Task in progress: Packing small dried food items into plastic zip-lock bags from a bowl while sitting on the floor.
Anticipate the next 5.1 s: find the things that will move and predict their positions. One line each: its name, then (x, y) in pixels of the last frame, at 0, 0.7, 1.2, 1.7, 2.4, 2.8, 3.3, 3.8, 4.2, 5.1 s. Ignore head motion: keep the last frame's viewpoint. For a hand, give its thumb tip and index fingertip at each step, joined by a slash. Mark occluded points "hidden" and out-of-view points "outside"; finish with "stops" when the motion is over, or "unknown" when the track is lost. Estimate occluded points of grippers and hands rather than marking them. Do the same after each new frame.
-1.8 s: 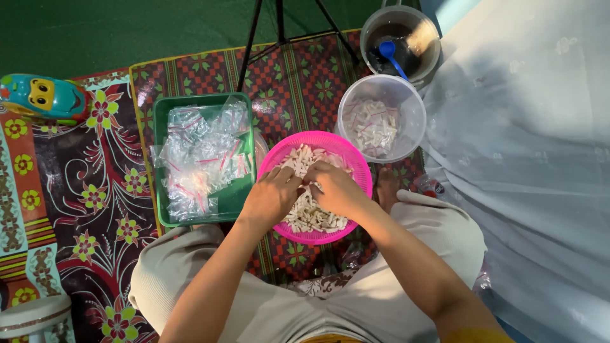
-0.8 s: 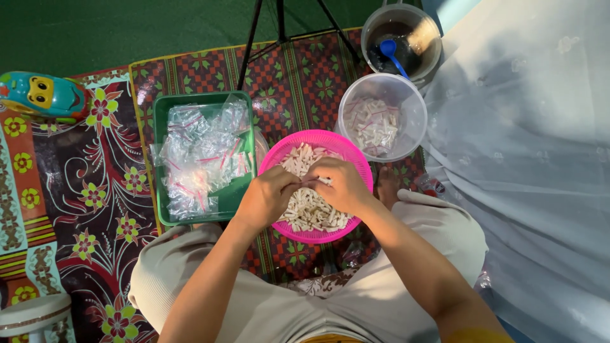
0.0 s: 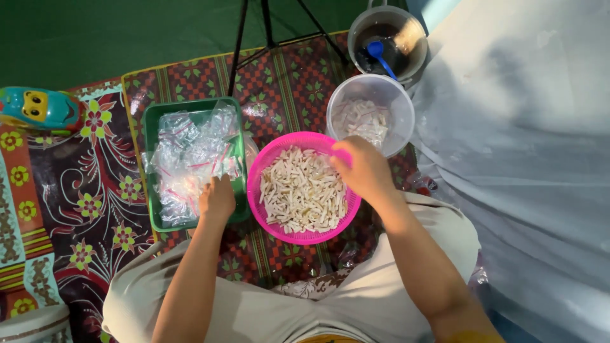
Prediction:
small clear zip-lock bag: hidden (227, 176) (223, 175) (284, 183) (295, 168) (291, 170) (291, 158) (291, 157) (300, 162) (296, 162)
left hand: (231, 194)/(225, 185) (229, 185)/(227, 187) (228, 188)/(227, 187) (268, 184)/(274, 183) (284, 169)/(271, 148) (277, 165)/(276, 161) (271, 162)/(270, 160) (282, 161)/(278, 157) stops
right hand: (334, 161)/(333, 148) (333, 200)/(327, 185) (332, 201)/(328, 185) (284, 205)/(283, 155) (299, 168)/(304, 163) (296, 178)/(313, 174) (325, 160)/(319, 148) (299, 143)/(301, 143) (310, 146)/(312, 146) (305, 152)/(309, 150)

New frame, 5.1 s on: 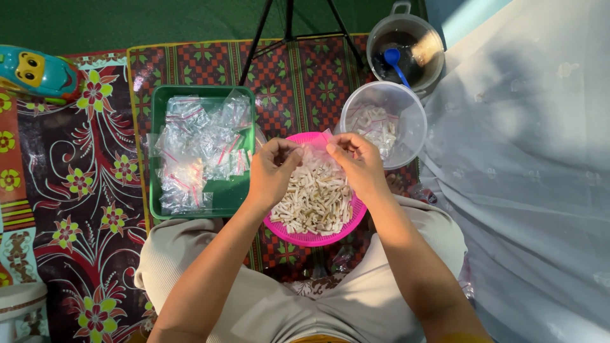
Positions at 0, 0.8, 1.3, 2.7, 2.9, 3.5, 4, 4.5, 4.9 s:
small clear zip-lock bag: (315, 154) (322, 154) (318, 161) (314, 158) (314, 158) (315, 161) (313, 167) stops
left hand: (300, 152)/(299, 149) (300, 155)/(296, 148) (305, 163)/(308, 160) (308, 163)/(307, 165) (307, 166)/(304, 160) (301, 166)/(316, 162) (311, 178)/(311, 179) (304, 167)/(300, 174) (303, 165)/(297, 171)
right hand: (326, 146)/(329, 144) (338, 135)/(340, 134) (312, 163)/(316, 153) (317, 161)/(320, 161) (309, 168)/(315, 164) (318, 167)/(320, 163) (322, 172)/(316, 166) (320, 159)/(320, 157) (321, 184)/(326, 175)

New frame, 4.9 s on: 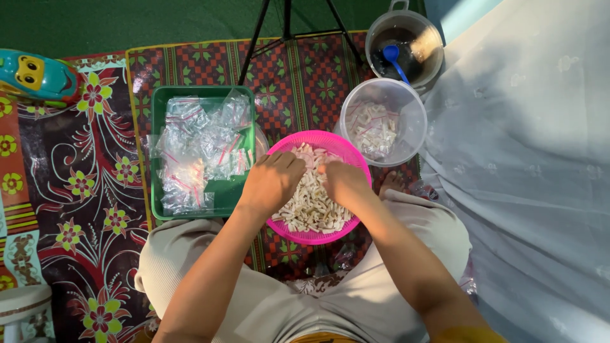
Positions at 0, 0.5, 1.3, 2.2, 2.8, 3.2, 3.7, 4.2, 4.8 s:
small clear zip-lock bag: (309, 164) (309, 161) (299, 166) (299, 171) (299, 171) (297, 171) (289, 167) (305, 157) (309, 157)
pinch of pale dried food sticks: hidden hidden hidden hidden hidden (316, 206) (328, 175) (331, 151) (315, 158)
left hand: (303, 165)/(297, 170) (297, 164)/(292, 171) (293, 169)/(285, 176) (295, 173)/(285, 178) (296, 175)/(285, 178) (294, 173)/(284, 179) (285, 167)/(277, 173) (305, 166)/(297, 168) (302, 166)/(301, 168)
right hand: (321, 183)/(326, 174) (379, 136)/(379, 118) (318, 223)/(316, 206) (320, 218)/(317, 208) (320, 214)/(318, 208) (322, 215)/(320, 209) (321, 186)/(320, 180) (331, 157)/(331, 143) (316, 159)/(309, 152)

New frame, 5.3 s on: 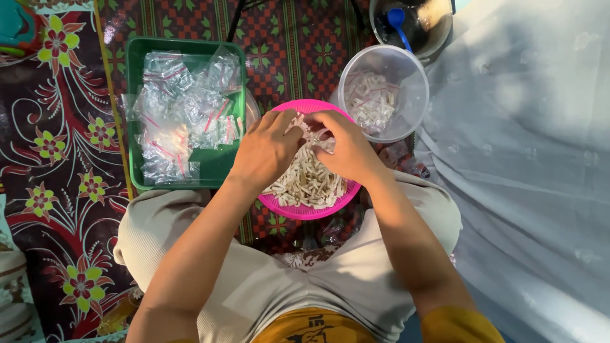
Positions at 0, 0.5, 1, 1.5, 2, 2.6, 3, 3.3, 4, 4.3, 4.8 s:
small clear zip-lock bag: (304, 129) (307, 132) (312, 142) (374, 93) stops
small clear zip-lock bag: hidden hidden hidden hidden hidden hidden hidden hidden (333, 112) (309, 114) (317, 117)
left hand: (302, 135)/(296, 133) (304, 138)/(305, 122) (306, 143)/(305, 137) (236, 133)/(229, 107) (236, 149)/(217, 133) (240, 147)/(226, 129) (239, 152)/(226, 134) (240, 152)/(228, 132) (319, 152)/(318, 103) (299, 122)/(299, 119) (303, 123)/(300, 122)
right hand: (312, 146)/(306, 118) (313, 137)/(311, 133) (321, 140)/(321, 138) (442, 106)/(452, 83) (393, 161)/(396, 159) (381, 157)/(389, 152) (384, 160)/(382, 157) (383, 157)/(383, 156) (341, 120)/(349, 111) (317, 116)/(323, 111) (311, 129)/(316, 92)

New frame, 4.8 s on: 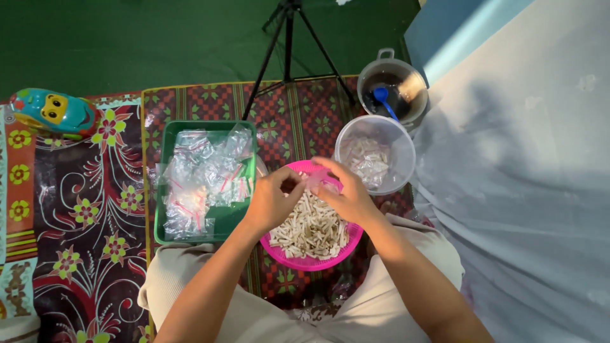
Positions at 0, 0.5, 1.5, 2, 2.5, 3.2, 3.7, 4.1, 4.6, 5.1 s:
small clear zip-lock bag: (315, 181) (315, 184) (303, 180) (310, 185) (308, 183) (297, 199) stops
left hand: (304, 186)/(301, 185) (307, 190)/(310, 186) (306, 197)/(305, 195) (304, 193)/(303, 194) (299, 196)/(307, 196) (293, 201)/(286, 203) (292, 208)/(289, 204) stops
right hand: (311, 191)/(314, 160) (316, 188)/(318, 183) (310, 188)/(313, 187) (311, 188)/(315, 185) (312, 193)/(315, 191) (316, 223)/(311, 203) (317, 250)/(313, 229) (320, 245)/(313, 234) (319, 247)/(315, 236) (327, 248)/(319, 239)

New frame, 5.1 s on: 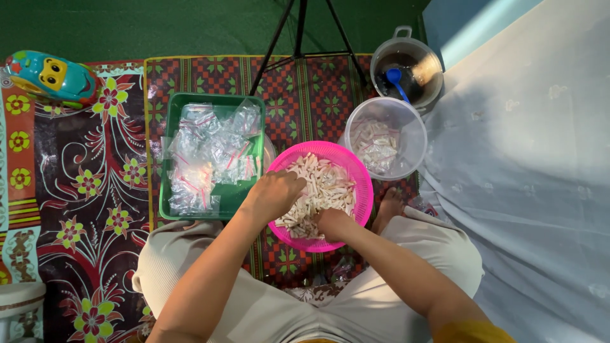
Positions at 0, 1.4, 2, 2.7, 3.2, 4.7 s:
small clear zip-lock bag: (307, 183) (306, 165) (310, 168) (311, 171) (307, 168) (316, 175)
pinch of pale dried food sticks: (318, 219) (328, 157) (316, 168) hidden hidden hidden
left hand: (297, 195)/(294, 189) (304, 174)/(299, 174) (301, 177)/(300, 181) (308, 181)/(305, 182) (300, 179)/(302, 182) (309, 178)/(306, 179)
right hand: (330, 234)/(323, 224) (331, 164)/(332, 156) (315, 174)/(311, 164) (307, 164)/(324, 161) (309, 173)/(313, 169) (317, 182)/(314, 177)

